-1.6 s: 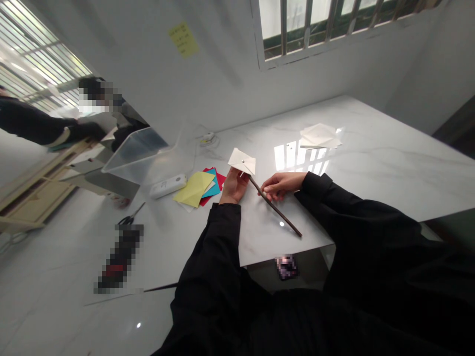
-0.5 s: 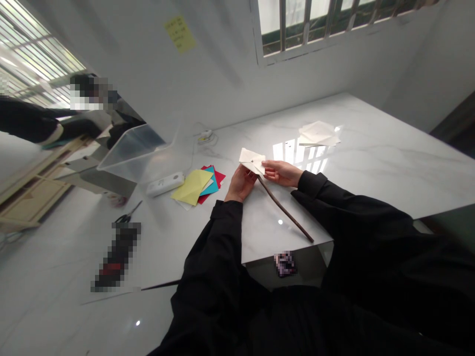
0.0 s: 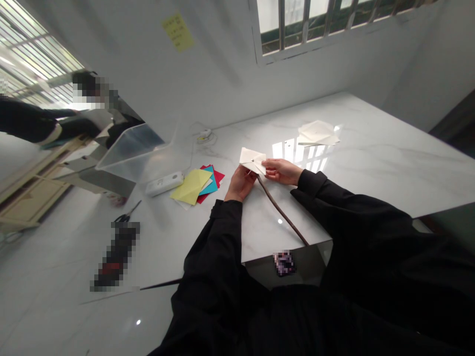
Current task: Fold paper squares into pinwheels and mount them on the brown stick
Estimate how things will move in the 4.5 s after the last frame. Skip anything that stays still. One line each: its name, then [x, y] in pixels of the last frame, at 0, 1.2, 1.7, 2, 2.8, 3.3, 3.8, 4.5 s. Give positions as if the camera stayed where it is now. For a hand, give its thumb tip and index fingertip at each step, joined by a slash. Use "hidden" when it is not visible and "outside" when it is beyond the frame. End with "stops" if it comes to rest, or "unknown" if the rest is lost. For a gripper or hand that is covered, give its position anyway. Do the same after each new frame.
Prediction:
white folded paper: [253, 161] [262, 153] [258, 159] [257, 161] [254, 162] [256, 164] [257, 165] [259, 167]
small dark pin: [252, 160] [262, 153] [258, 160] [257, 161] [258, 161] [260, 164] [260, 164] [264, 162]
left hand: [251, 157]/[252, 154] [245, 158]/[247, 160] [258, 163]/[256, 159] [258, 163]/[256, 161] [261, 164]/[257, 162] stops
right hand: [259, 165]/[262, 163] [267, 156]/[275, 157] [264, 159]/[268, 161] [263, 161]/[266, 162] [258, 167]/[257, 163] [260, 167]/[260, 166] [261, 168]/[261, 167] [264, 163]/[264, 164]

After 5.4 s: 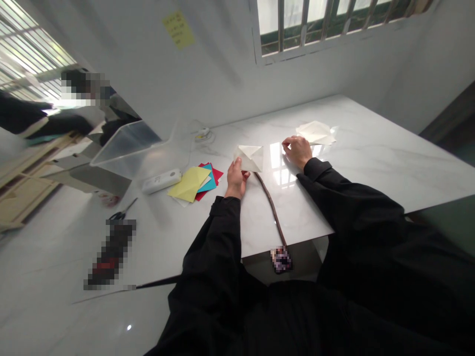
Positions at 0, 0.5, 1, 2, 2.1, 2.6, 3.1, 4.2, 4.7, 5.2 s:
left hand: [242, 157]/[242, 158] [252, 167]/[249, 160] [255, 166]/[252, 157] [247, 164]/[241, 154] [247, 163]/[240, 153] [248, 166]/[244, 150] [254, 168]/[253, 152] [252, 167]/[248, 153] [246, 162]/[240, 151] [246, 162]/[240, 152]
right hand: [285, 145]/[281, 148] [259, 160]/[263, 148] [267, 160]/[264, 141] [272, 162]/[263, 159] [271, 162]/[262, 160] [268, 164]/[259, 161] [260, 165]/[259, 150] [267, 156]/[267, 146] [269, 153]/[270, 150] [268, 150]/[271, 153]

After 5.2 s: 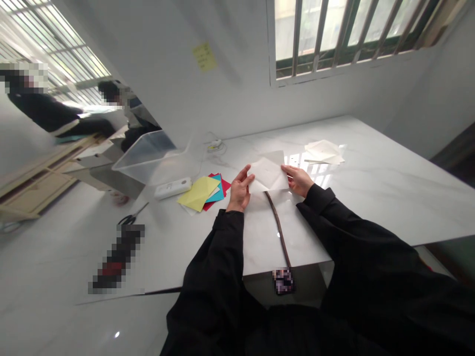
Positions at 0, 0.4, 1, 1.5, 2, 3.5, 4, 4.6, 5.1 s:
white folded paper: [268, 173] [292, 160] [317, 153] [324, 152] stops
yellow paper square: [199, 193] [199, 193] [199, 193] [199, 193] [202, 187] [263, 175] [271, 171] [274, 171] [266, 175]
left hand: [256, 175]/[250, 165] [250, 173]/[247, 167] [251, 175]/[252, 171] [254, 178]/[255, 175] [210, 193]/[199, 184] [253, 174]/[254, 174] [250, 168]/[253, 166] [260, 171]/[264, 171] [263, 175]/[261, 172]
right hand: [278, 165]/[281, 168] [300, 152]/[295, 151] [309, 160]/[313, 148] [279, 178]/[274, 178] [284, 176]/[279, 176] [288, 161]/[284, 162] [278, 167]/[279, 167] [278, 166]/[277, 165] [286, 158]/[273, 171]

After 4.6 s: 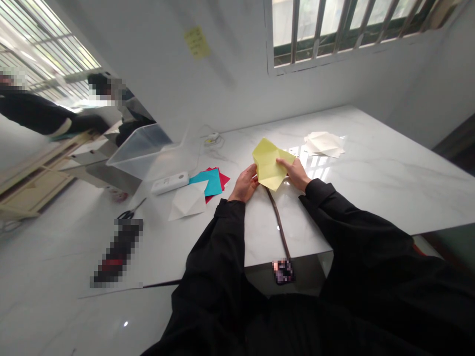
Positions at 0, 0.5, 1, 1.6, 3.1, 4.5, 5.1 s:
yellow paper square: [272, 164] [264, 168] [264, 171] [266, 170] [265, 170] [269, 170] [276, 161]
left hand: [258, 164]/[262, 164] [261, 168]/[259, 165] [264, 169]/[262, 166] [263, 168]/[262, 168] [266, 170]/[265, 168] stops
right hand: [276, 159]/[276, 157] [285, 150]/[271, 164] [269, 168]/[267, 171] [269, 168]/[268, 170] [269, 169]/[269, 170] [267, 171]/[269, 173] [273, 160]/[275, 163]

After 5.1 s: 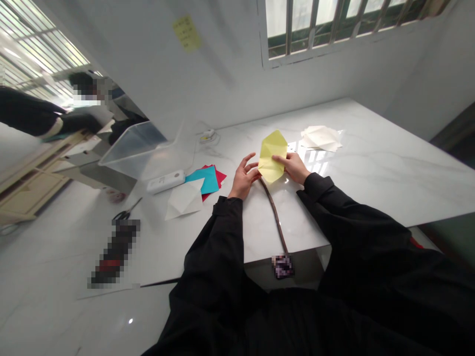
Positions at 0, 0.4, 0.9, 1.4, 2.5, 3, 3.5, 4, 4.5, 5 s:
yellow paper square: [272, 157] [272, 156] [270, 158] [266, 159] [252, 158] [251, 157] [259, 159] [262, 162] [264, 164] [266, 158]
left hand: [262, 168]/[255, 154] [268, 173]/[263, 164] [272, 177]/[266, 169] [271, 172]/[256, 152] [258, 163]/[255, 162] [256, 162]/[252, 161] [256, 160]/[256, 162] [260, 163]/[260, 164] [262, 167]/[262, 169] [259, 165]/[257, 172]
right hand: [269, 156]/[271, 159] [270, 159]/[270, 160] [268, 162]/[268, 162] [265, 165]/[266, 167] [264, 163]/[270, 173] [264, 168]/[269, 173] [263, 169]/[265, 171] [262, 169]/[264, 171] [264, 171]/[265, 172] [266, 162]/[266, 166]

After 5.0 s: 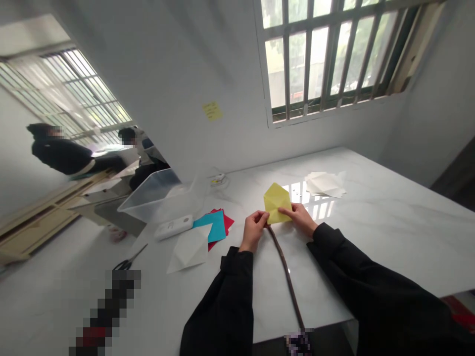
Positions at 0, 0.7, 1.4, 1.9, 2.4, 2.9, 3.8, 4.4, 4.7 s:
yellow paper square: [278, 204] [280, 201] [276, 219] [273, 219] [274, 219] [275, 217] stops
left hand: [271, 212]/[269, 217] [275, 217]/[266, 209] [267, 213]/[263, 212] [273, 217]/[266, 207] [275, 219]/[268, 210] [278, 220]/[272, 210] stops
right hand: [277, 208]/[277, 210] [279, 206]/[278, 207] [273, 220]/[273, 220] [273, 220]/[273, 221] [273, 213]/[274, 218] [275, 212]/[274, 213] stops

